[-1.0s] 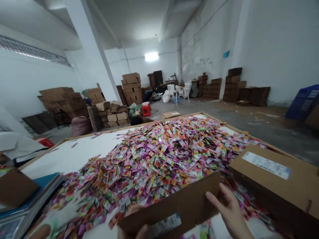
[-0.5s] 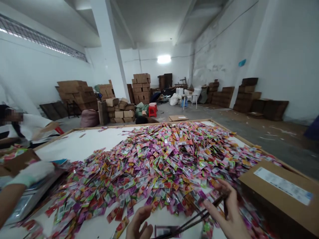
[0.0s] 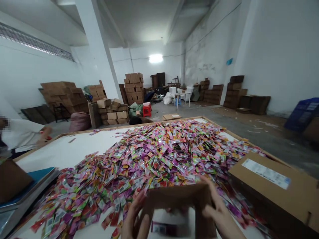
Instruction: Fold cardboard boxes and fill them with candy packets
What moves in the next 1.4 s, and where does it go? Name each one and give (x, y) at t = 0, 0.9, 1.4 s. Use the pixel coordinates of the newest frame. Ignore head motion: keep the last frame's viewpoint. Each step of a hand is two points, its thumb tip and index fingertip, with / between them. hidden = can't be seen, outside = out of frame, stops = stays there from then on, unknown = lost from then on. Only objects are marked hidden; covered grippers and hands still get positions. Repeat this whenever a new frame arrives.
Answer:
left hand: (147, 209)/(144, 193) (159, 193)/(159, 180) (186, 192)/(179, 188)
right hand: (202, 204)/(197, 176) (163, 235)/(165, 205) (164, 230)/(168, 216)

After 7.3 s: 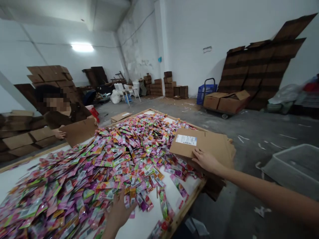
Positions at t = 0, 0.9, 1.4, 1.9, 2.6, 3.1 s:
brown cardboard box with label: (200, 148) (110, 226) (126, 224) (124, 209) (128, 208) (128, 202)
right hand: (194, 159)/(192, 155) (149, 191)/(148, 178) (139, 187)/(143, 175) (133, 199)/(133, 174) (121, 232)/(124, 224) (116, 228)/(118, 215)

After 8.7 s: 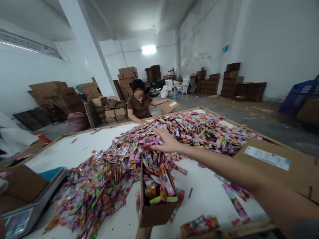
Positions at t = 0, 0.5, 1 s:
brown cardboard box with label: hidden (134, 210) (115, 212)
bunch of colorful candy packets: hidden (133, 191) (112, 198)
right hand: (152, 147)/(148, 132) (134, 203)/(131, 177) (113, 202)/(121, 177)

